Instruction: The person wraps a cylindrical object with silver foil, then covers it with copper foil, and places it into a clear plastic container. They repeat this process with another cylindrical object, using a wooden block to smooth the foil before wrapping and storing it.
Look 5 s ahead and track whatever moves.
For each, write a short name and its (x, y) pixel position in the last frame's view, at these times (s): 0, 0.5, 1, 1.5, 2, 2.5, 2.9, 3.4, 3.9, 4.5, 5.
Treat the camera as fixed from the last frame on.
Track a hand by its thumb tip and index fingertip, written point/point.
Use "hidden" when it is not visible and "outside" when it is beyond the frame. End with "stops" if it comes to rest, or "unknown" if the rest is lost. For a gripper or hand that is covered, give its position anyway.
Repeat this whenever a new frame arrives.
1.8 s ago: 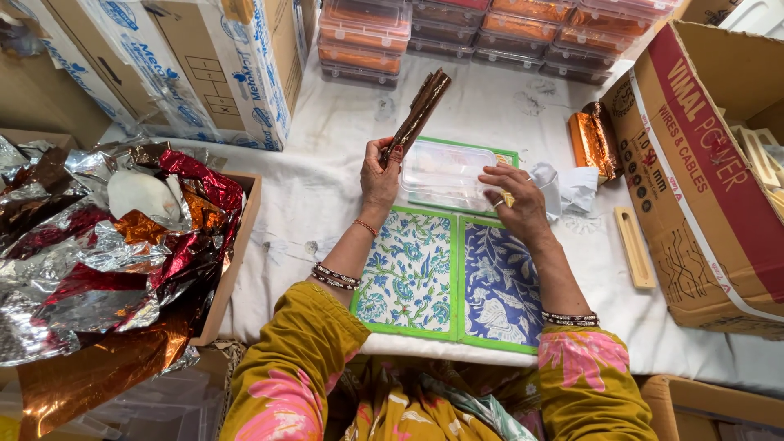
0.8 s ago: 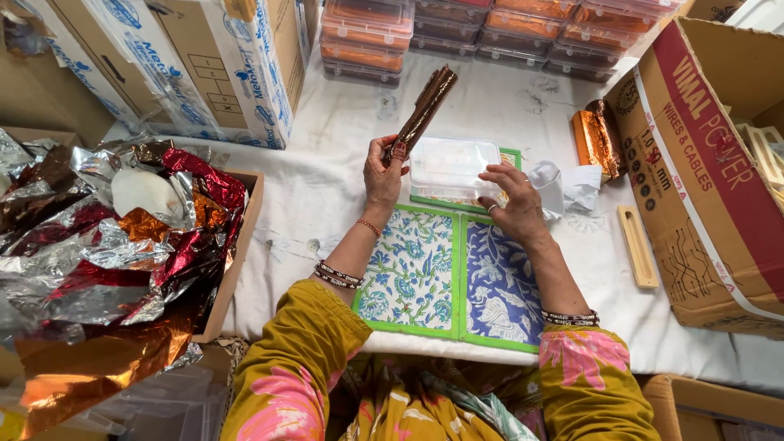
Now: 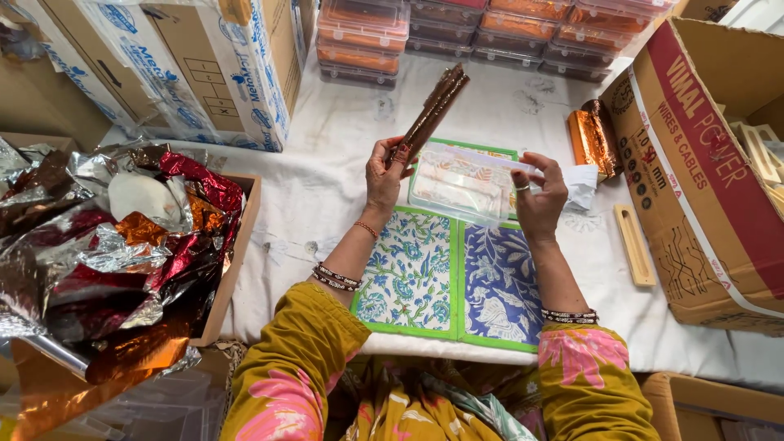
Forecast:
dark brown foil-wrapped roll: (429, 116) (453, 127) (499, 196) (492, 198) (490, 203) (487, 204) (473, 205) (464, 206) (462, 207) (468, 204) (471, 210)
clear plastic lidded container: (463, 186) (478, 187) (490, 195) (490, 197) (486, 198) (485, 199) (472, 201) stops
left hand: (405, 148)/(405, 141) (424, 156)/(419, 143) (467, 204)/(468, 190) (469, 206)/(468, 193) (467, 211)/(467, 201) (450, 181)/(438, 170) (430, 165)/(432, 167) (420, 161)/(424, 162) stops
right hand: (510, 170)/(523, 156) (539, 168)/(537, 159) (554, 163)/(543, 156) (552, 164)/(541, 156) (548, 164)/(537, 157) (548, 163)/(536, 156) (526, 165)/(532, 161) (465, 209)/(461, 197) (464, 213)/(459, 199) (443, 225)/(435, 210) (449, 221)/(444, 210)

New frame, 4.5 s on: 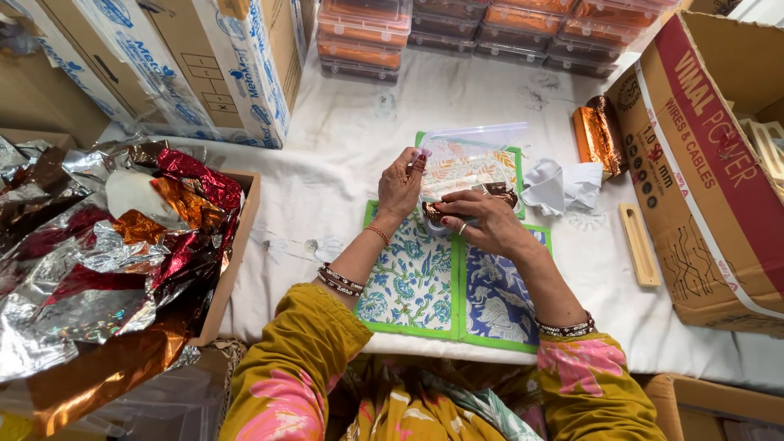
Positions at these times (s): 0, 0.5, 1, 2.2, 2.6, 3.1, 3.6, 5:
orange copper foil-wrapped roll: (592, 138) (592, 138) (592, 138) (592, 138) (592, 142) (594, 146) (505, 151) (481, 180)
white cloth: (562, 187) (562, 187) (581, 178) (636, 237) (627, 219) stops
left hand: (424, 156)/(425, 157) (426, 160)/(425, 154) (422, 156)/(435, 161) (426, 155)/(436, 161) (427, 155)/(436, 164) (451, 178)/(447, 177) (453, 169)/(431, 132) (442, 188)/(441, 166)
right hand: (445, 221)/(437, 207) (451, 217)/(446, 206) (532, 185)/(543, 174) (595, 173)/(635, 169) (591, 173)/(616, 172) (608, 171)/(615, 172) (564, 170)/(560, 160) (523, 188)/(521, 172)

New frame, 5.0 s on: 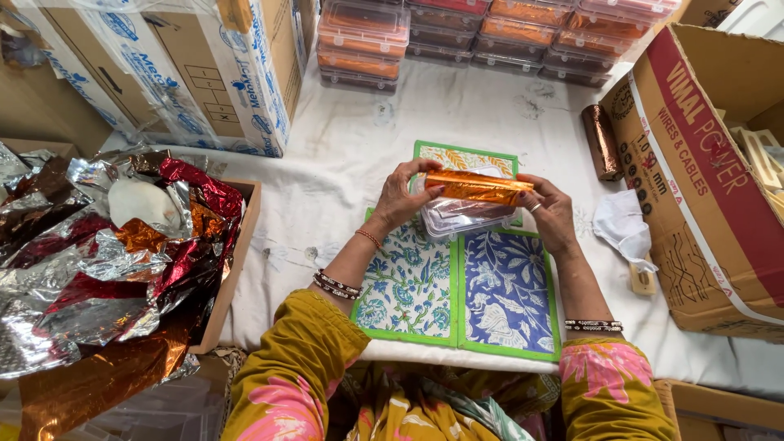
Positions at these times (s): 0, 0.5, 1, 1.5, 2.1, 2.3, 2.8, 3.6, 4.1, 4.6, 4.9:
orange copper foil-wrapped roll: (478, 187) (527, 156) (515, 181) (481, 205) (481, 204) (481, 202) (473, 203) (474, 200) (467, 205) (476, 205) (470, 203)
left hand: (440, 195)/(438, 173) (429, 233)/(443, 184) (415, 162)/(426, 167) (425, 168)/(435, 172) (426, 169)/(435, 174) (427, 168)/(435, 175) (426, 168)/(434, 175) (426, 168)/(434, 176) (424, 167)/(434, 174) (446, 201)/(444, 191) (450, 217)/(448, 185)
right hand: (519, 194)/(517, 179) (569, 176)/(559, 171) (564, 182)/(551, 181) (529, 185)/(518, 193) (525, 204)/(522, 190) (524, 197)/(518, 195) (515, 192)/(515, 204) (531, 186)/(522, 169) (498, 196)/(514, 174) (553, 174)/(521, 170) (500, 197)/(509, 179)

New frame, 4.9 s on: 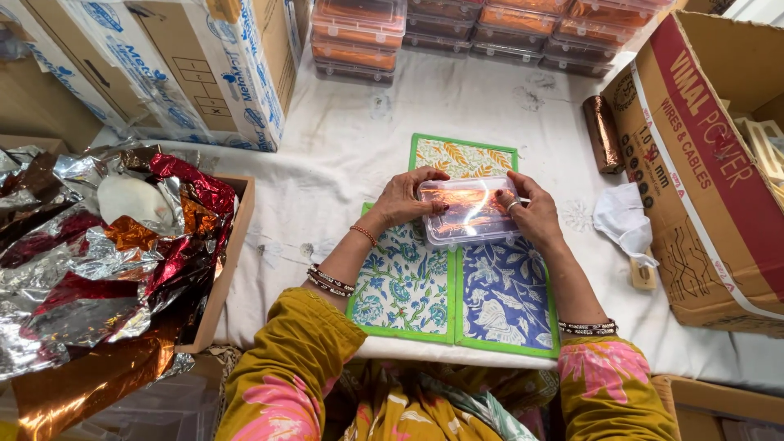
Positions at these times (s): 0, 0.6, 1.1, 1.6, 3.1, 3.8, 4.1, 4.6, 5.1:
dark brown foil-wrapped roll: (475, 225) (472, 224) (491, 190) (481, 181) hidden hidden hidden hidden hidden
clear plastic lidded container: (472, 209) (470, 208) (492, 174) (472, 166) outside stops
orange copper foil-wrapped roll: (469, 198) (467, 197) (494, 163) (477, 154) outside stops
left hand: (449, 214)/(447, 180) (447, 213)/(446, 171) (447, 181)/(426, 151) (425, 167)/(419, 154) (392, 42)/(348, 7) (411, 66)/(382, 22) (466, 175)/(456, 140) (491, 240)/(488, 205) (476, 220)/(471, 212)
right hand: (500, 192)/(509, 174) (512, 193)/(508, 172) (537, 177)/(543, 155) (538, 175)/(525, 161) (491, 196)/(488, 190) (491, 194)/(487, 189) (492, 193)/(489, 188) (498, 187)/(492, 187) (490, 208)/(487, 199)

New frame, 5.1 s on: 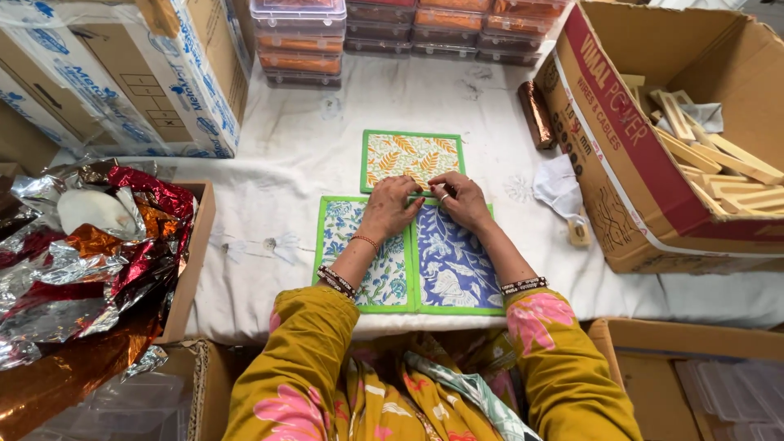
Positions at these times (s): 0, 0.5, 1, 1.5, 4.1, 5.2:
bunch of wooden blocks: hidden hidden hidden hidden (727, 211) (750, 133)
smooth wooden block: hidden hidden hidden hidden (707, 211) outside
right hand: (436, 189)/(433, 182) (548, 229)/(545, 208) (734, 201)/(747, 193) (722, 251)/(704, 208) (727, 237)/(729, 236) outside

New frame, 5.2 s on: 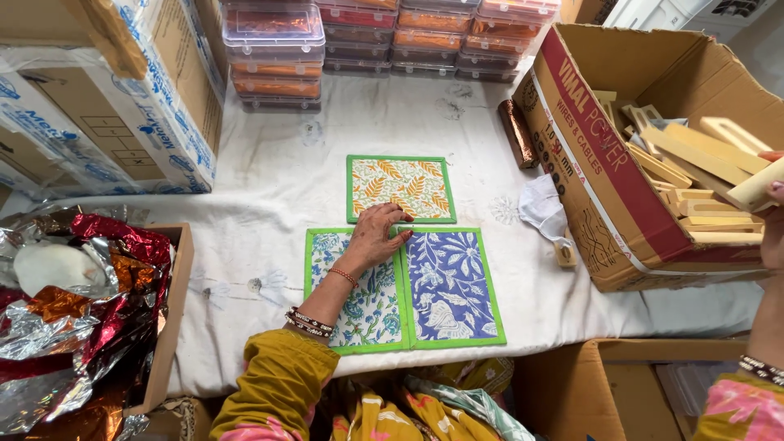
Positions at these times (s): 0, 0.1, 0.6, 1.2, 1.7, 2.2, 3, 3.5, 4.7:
bunch of wooden blocks: (710, 157) (693, 149) (427, 200) (375, 202) (381, 209) (368, 208) (341, 199) (351, 198) (541, 199)
smooth wooden block: (760, 186) (745, 184) (451, 222) (356, 271) (438, 199) (387, 212) (399, 227) (412, 242) (411, 263)
grooved wooden block: hidden hidden hidden hidden hidden hidden (406, 218) (427, 228) (433, 241)
left hand: (411, 236)/(410, 222) (412, 233)/(411, 221) (400, 204)/(420, 210) (386, 203)/(389, 198) (392, 203)/(398, 200) (370, 195)/(385, 196) (353, 186)/(345, 183) (365, 189)/(366, 188) (400, 213)/(402, 185)
right hand: (769, 193)/(763, 165) (744, 196)/(745, 166) (442, 256)/(445, 234) (391, 274)/(380, 260) (451, 217)/(440, 216) (404, 221)/(401, 214) (412, 248)/(418, 230) (419, 266)/(432, 238) (525, 238)/(557, 223)

